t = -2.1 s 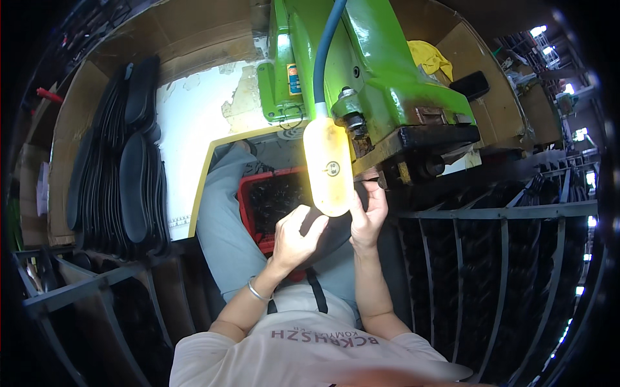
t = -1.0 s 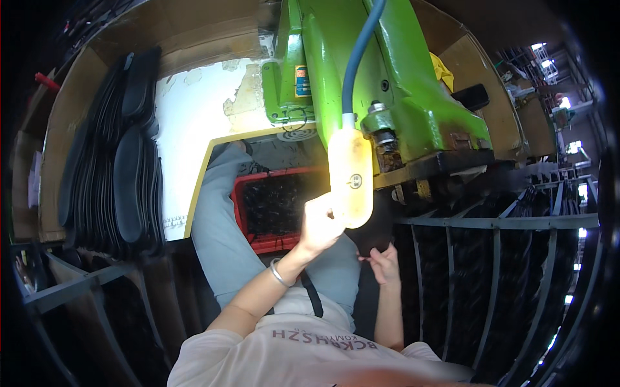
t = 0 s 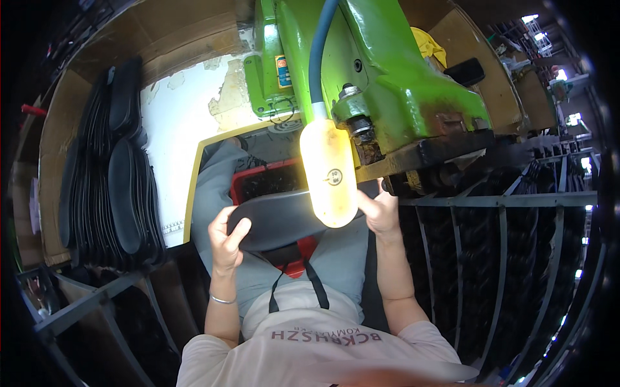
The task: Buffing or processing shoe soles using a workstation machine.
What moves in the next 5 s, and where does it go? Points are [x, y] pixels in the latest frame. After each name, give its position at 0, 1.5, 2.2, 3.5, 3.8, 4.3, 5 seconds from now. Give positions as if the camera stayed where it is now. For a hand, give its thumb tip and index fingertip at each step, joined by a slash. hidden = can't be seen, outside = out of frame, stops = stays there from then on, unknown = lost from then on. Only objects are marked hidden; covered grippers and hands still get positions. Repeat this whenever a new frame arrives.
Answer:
black shoe sole: [295, 217] [376, 70] hidden hidden hidden hidden hidden
black shoe sole: [122, 195] [150, 211] [354, 231] [316, 225] [339, 231] [384, 213] [381, 209]
left hand: [249, 221]/[246, 212] [160, 258]/[146, 249] [343, 194]/[338, 198] [302, 243]/[302, 229] [325, 200]/[327, 194] [329, 203]/[328, 189] [342, 197]/[339, 184]
right hand: [348, 189]/[356, 162] [339, 167]/[337, 156] [345, 268]/[348, 249] [336, 193]/[345, 174] [328, 246]/[331, 232] [434, 210]/[434, 196] [413, 211]/[412, 195]

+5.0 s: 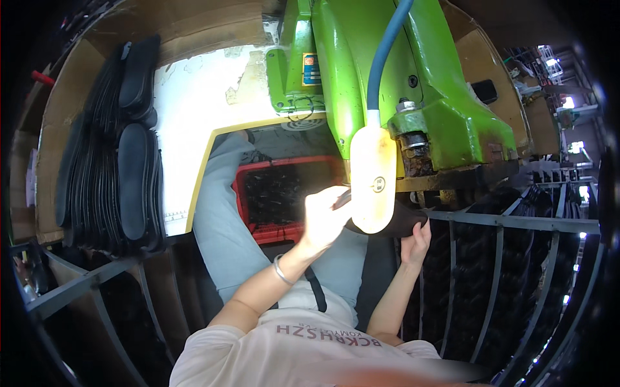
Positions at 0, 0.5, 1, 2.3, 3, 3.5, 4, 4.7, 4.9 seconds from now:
black shoe sole: [392, 217] [378, 210] [303, 218] [303, 222] [344, 239] [348, 234] [349, 235] [337, 241] [347, 239]
left hand: [360, 201]/[357, 188] [330, 197]/[327, 189] [243, 203]/[240, 196] [255, 212]/[248, 208] [341, 215]/[340, 209] [343, 212]/[341, 205] [339, 216]/[337, 204] [323, 209]/[320, 195] [318, 209]/[319, 205]
right hand: [419, 222]/[419, 206] [435, 183]/[440, 168] [358, 196]/[366, 181] [356, 194]/[368, 178] [362, 201]/[365, 194] [365, 204]/[366, 196] [356, 210]/[362, 195] [347, 198]/[352, 193] [352, 202]/[361, 200]

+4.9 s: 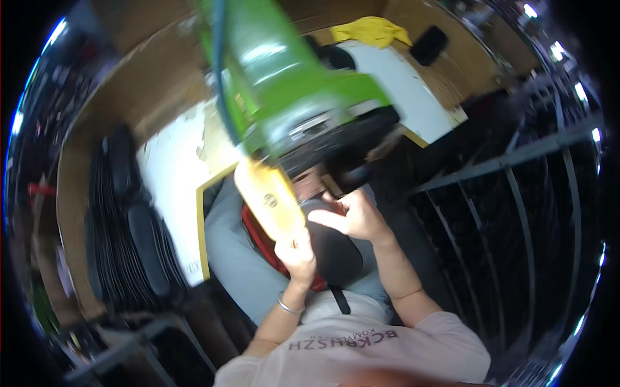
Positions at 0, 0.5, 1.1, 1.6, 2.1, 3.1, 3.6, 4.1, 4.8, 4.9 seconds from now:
black shoe sole: [332, 247] [400, 150] [334, 242] [349, 247] [351, 238] hidden hidden hidden hidden hidden
black shoe sole: [148, 250] [148, 250] [148, 250] [148, 250] [148, 250] [148, 250] [277, 265] [332, 240] [340, 214] [335, 210]
left hand: [298, 229]/[300, 224] [284, 228]/[281, 225] [333, 214]/[327, 210] [312, 222]/[315, 220] [330, 209]/[331, 208] [175, 275]/[158, 276] [268, 284]/[241, 256] [338, 209]/[332, 208] [330, 212]/[327, 206] [320, 214]/[315, 210]
right hand: [318, 213]/[328, 208] [426, 162]/[430, 150] [339, 273]/[337, 259] [378, 278]/[374, 266] [363, 275]/[359, 266] [381, 107]/[385, 97] [335, 227]/[325, 213] [343, 274]/[341, 263] [420, 164]/[425, 150] [411, 152]/[414, 135]

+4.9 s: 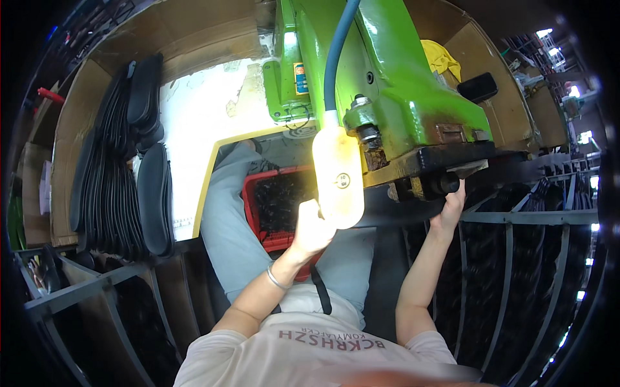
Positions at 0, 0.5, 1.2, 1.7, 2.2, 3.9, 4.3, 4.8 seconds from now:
black shoe sole: [383, 206] [306, 218] [352, 239] [392, 222] [316, 209] [343, 240] [466, 196] [462, 130]
left hand: [341, 205]/[336, 200] [269, 219]/[267, 206] [345, 204]/[341, 201] [344, 212]/[346, 198] [291, 220]/[287, 203] [329, 225]/[320, 214] [215, 201]/[205, 193] [164, 221]/[143, 213]
right hand: [442, 179]/[449, 164] [382, 189]/[385, 168] [342, 237]/[347, 220] [416, 256]/[423, 238] [395, 200]/[406, 174] [330, 215]/[359, 199] [467, 182]/[464, 178] [435, 147]/[443, 155]

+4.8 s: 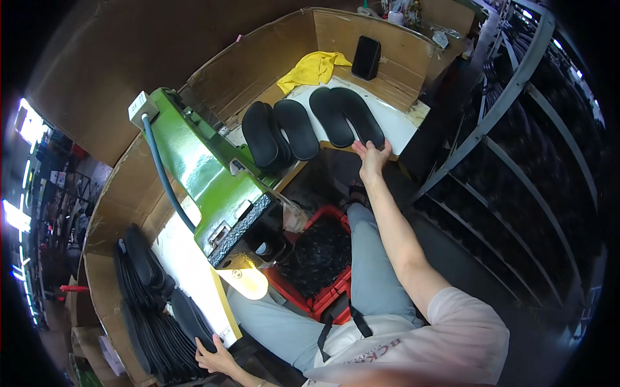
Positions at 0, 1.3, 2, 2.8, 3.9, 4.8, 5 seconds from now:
black shoe sole: [194, 320] [343, 274] [296, 271] [304, 259] [315, 289] [267, 284] [245, 300]
left hand: [215, 338]/[196, 340] [320, 253]/[318, 249] [281, 280]/[280, 273] [293, 270]/[293, 261] [312, 265]/[309, 254] [283, 280]/[276, 267] [260, 302]/[252, 292]
right hand: [370, 141]/[384, 139] [378, 295]/[375, 268] [361, 222]/[355, 197] [369, 194]/[367, 169] [363, 307]/[358, 292] [356, 191]/[348, 175] [324, 234]/[319, 220]

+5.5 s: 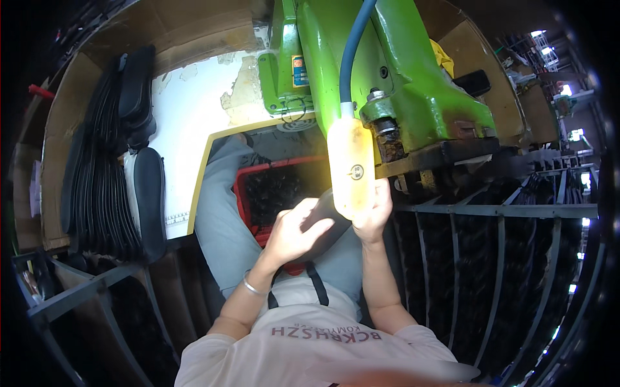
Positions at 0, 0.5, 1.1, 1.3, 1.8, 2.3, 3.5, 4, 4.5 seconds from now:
black shoe sole: [320, 224] [373, 228] [463, 111] [444, 101] [433, 79] [433, 79] hidden hidden hidden
black shoe sole: [150, 203] [150, 203] [150, 194] [154, 199] [334, 234] [359, 230] [328, 207] [326, 224] [357, 236]
left hand: [327, 224]/[323, 209] [315, 216]/[310, 203] [160, 220]/[138, 212] [164, 229]/[139, 221] [297, 249]/[306, 210] [365, 195]/[359, 202] [283, 209]/[283, 198] [299, 239]/[297, 229] [340, 204]/[338, 199]
right hand: [341, 197]/[359, 179] [323, 213]/[339, 190] [424, 118]/[439, 117] [412, 110]/[425, 112] [353, 236]/[358, 210] [341, 269]/[347, 250] [392, 182]/[399, 157] [345, 195]/[357, 165] [347, 276]/[349, 258]

